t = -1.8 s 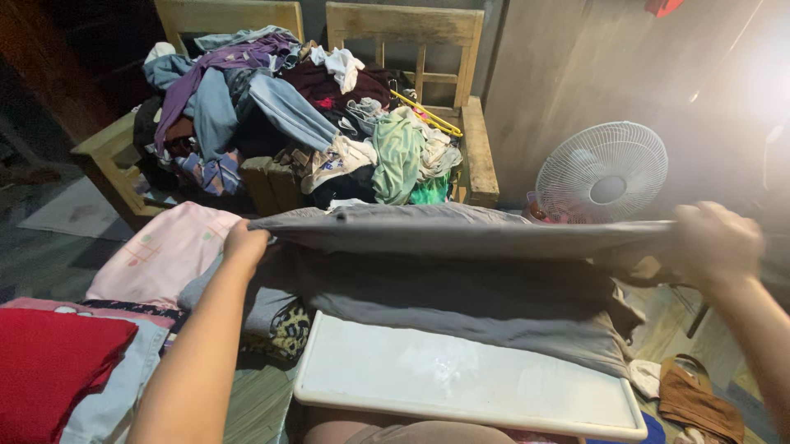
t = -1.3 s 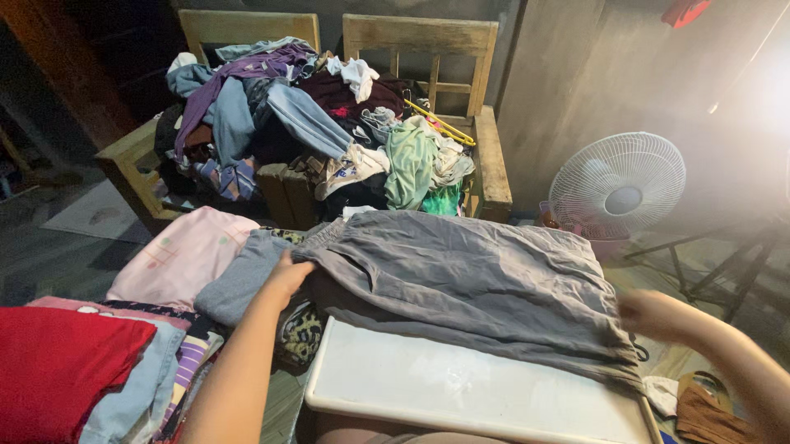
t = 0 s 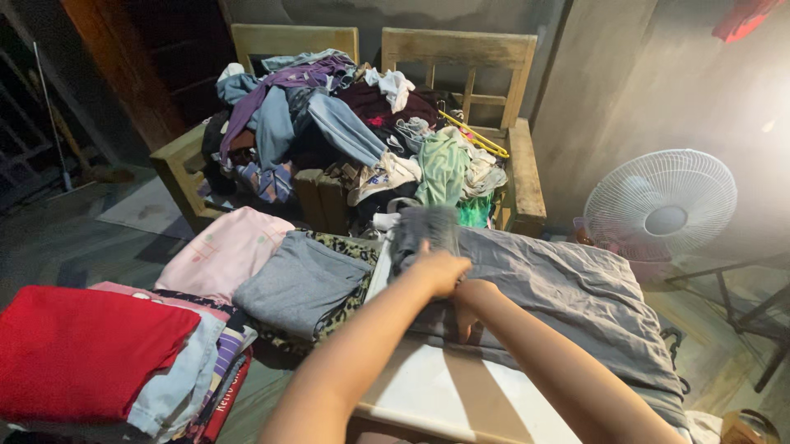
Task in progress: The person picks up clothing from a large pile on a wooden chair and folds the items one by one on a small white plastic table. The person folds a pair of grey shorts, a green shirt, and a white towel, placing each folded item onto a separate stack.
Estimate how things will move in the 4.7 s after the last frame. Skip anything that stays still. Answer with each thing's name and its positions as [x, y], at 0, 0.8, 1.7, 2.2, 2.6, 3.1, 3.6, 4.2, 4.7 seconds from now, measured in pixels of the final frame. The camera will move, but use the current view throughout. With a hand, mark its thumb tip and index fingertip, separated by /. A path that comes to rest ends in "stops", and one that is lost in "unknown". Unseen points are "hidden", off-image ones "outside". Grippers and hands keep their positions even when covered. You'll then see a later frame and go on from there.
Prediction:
grey shorts: [531, 302] [536, 306] [488, 296] [478, 300] [482, 295] [480, 311] [463, 306] [481, 314] [472, 318]
left hand: [450, 278]/[461, 269] [416, 245]/[409, 234] [310, 220]/[327, 235] [344, 266]/[318, 267] [361, 268]/[330, 259] [345, 290]/[342, 242] [305, 259]/[309, 233] [363, 265]/[350, 250] [300, 268]/[288, 256]
right hand: [467, 344]/[462, 313] [466, 345]/[446, 291] [377, 270]/[387, 269] [346, 313]/[343, 301] [452, 346]/[436, 312] [637, 363]/[619, 356] [672, 390]/[654, 372] [471, 350]/[445, 286] [449, 347]/[422, 286]

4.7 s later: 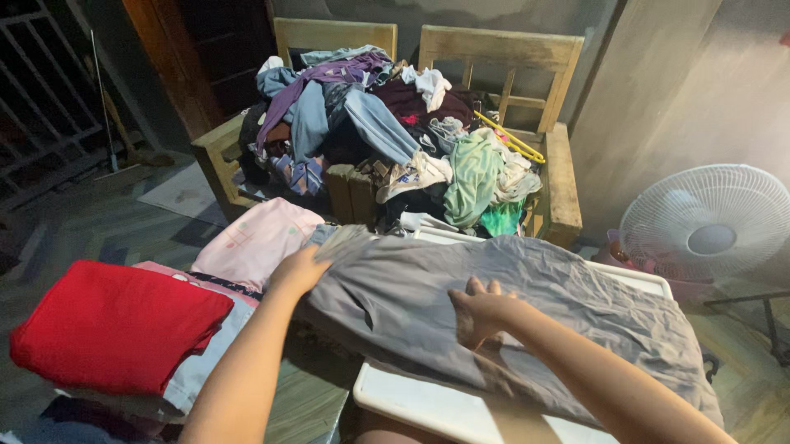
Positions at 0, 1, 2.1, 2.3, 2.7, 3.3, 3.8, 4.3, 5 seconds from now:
grey shorts: [500, 327] [486, 329] [468, 338] [465, 324] [463, 325] [453, 322] [465, 315] [457, 321] [455, 330]
left hand: [330, 265]/[319, 252] [361, 233]/[353, 234] [498, 260]/[483, 253] [489, 240]/[483, 228] [509, 265]/[501, 233] [546, 296]/[535, 271] [649, 424]/[653, 378] outside/[700, 433] [487, 252]/[470, 245]
right hand: [476, 354]/[450, 291] [543, 283]/[552, 252] [662, 341]/[669, 332] [663, 318]/[666, 309] [655, 292]/[665, 272] [665, 349]/[645, 361] [691, 367]/[681, 373] [671, 326]/[689, 326] [575, 282]/[573, 280]

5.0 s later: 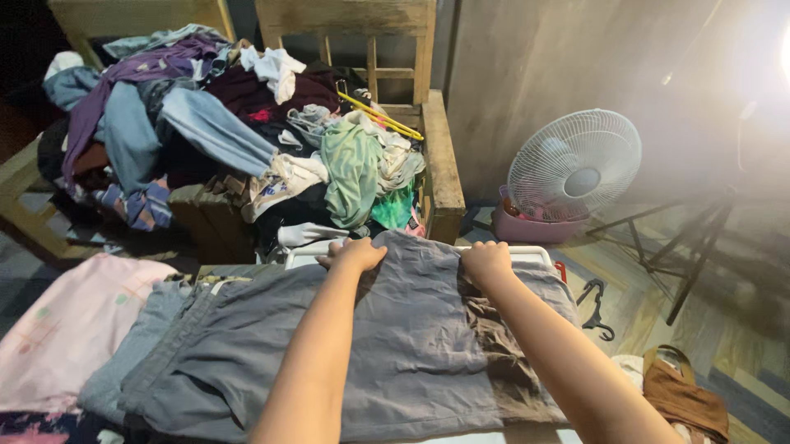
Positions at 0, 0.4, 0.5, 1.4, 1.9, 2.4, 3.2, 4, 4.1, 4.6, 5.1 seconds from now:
grey shorts: [364, 345] [368, 342] [369, 343] [374, 352] [367, 349] [358, 351] [381, 346] [338, 348] [338, 347] [328, 344] [332, 343]
left hand: [382, 252]/[365, 245] [400, 247]/[385, 230] [404, 258]/[388, 254] [415, 340]/[406, 302] [409, 340]/[410, 317] [463, 333]/[456, 291] [458, 336]/[455, 300] [373, 329]/[357, 273] [367, 334]/[363, 282] [475, 428]/[484, 391] [484, 427]/[507, 420]
right hand: [474, 264]/[473, 261] [487, 295]/[494, 255] [490, 300]/[500, 264] [528, 285]/[526, 277] [544, 268]/[544, 258] [578, 292]/[585, 303] [598, 267]/[575, 230] [400, 309]/[389, 287] [409, 314]/[397, 290] [444, 261]/[448, 265] [443, 264]/[445, 267]

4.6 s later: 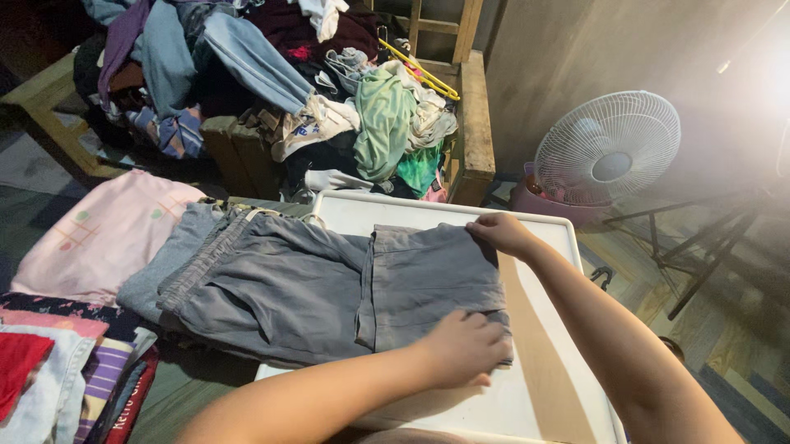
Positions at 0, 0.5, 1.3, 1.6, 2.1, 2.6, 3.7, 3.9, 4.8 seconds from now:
left hand: [486, 382]/[499, 350] [493, 385]/[516, 381] [511, 387]/[524, 386] [522, 409]/[520, 397] [415, 307]/[377, 285] [405, 339]/[398, 325] [396, 379]/[420, 341] [385, 380]/[413, 340] [503, 406]/[511, 349]
right hand: [469, 226]/[473, 231] [468, 230]/[469, 234] [488, 239]/[489, 240] [486, 238]/[486, 237] [442, 236]/[440, 231] [401, 260]/[384, 251] [396, 253]/[390, 252] [399, 219]/[397, 211] [427, 280]/[418, 251]

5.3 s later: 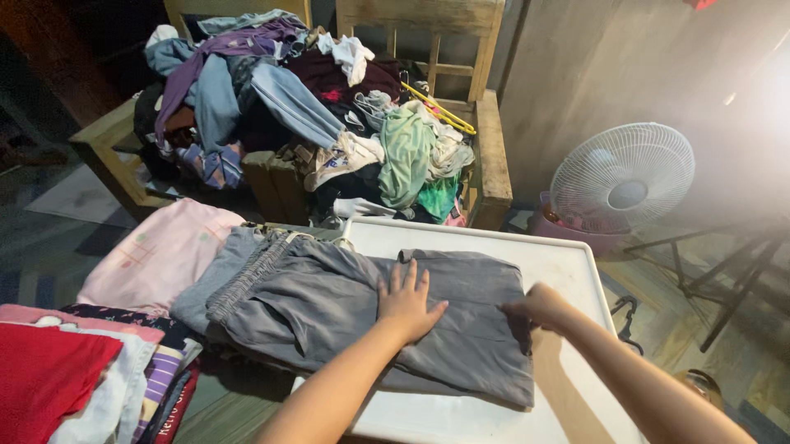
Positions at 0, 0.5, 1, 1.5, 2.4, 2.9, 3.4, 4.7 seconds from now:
grey shorts: [377, 318] [419, 299] [408, 309] [393, 310] [394, 295] [393, 290] [372, 297] [363, 300]
left hand: [447, 308]/[432, 271] [492, 298]/[466, 267] [419, 228]/[461, 243] [386, 247]/[409, 259] [377, 234]/[371, 238] [376, 209]/[374, 213] [375, 241]/[363, 223] [443, 412]/[459, 364]
right hand: [502, 308]/[526, 318] [548, 276]/[544, 251] [487, 245]/[483, 219] [409, 272]/[404, 244] [371, 377]/[367, 365] [346, 360]/[347, 350] [314, 385]/[290, 374] [381, 264]/[388, 248]

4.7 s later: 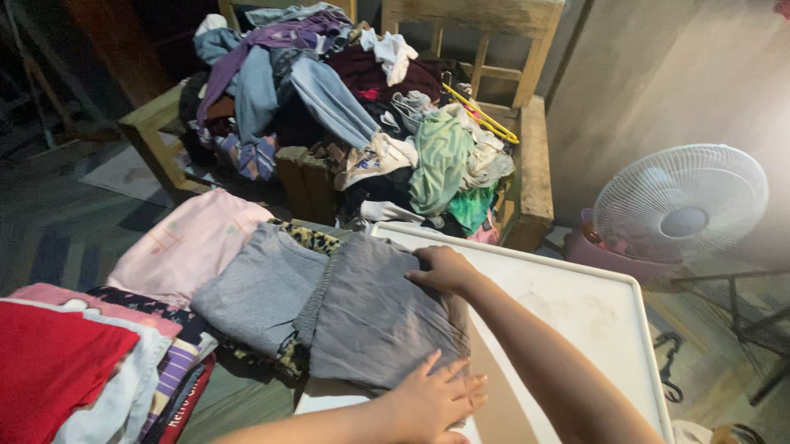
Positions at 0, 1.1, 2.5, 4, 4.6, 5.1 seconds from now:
grey shorts: [385, 314] [386, 325] [396, 338] [190, 284] [238, 227] [79, 103]
left hand: outside/[483, 398] [343, 263]/[333, 259] [391, 387]/[395, 359] [78, 219]/[163, 224] [180, 220]/[200, 207] [79, 89]/[102, 81]
right hand: [407, 277]/[415, 260] [403, 252]/[404, 252] [418, 303]/[440, 287] [279, 222]/[248, 231] [284, 205]/[268, 211] [264, 331]/[278, 292]

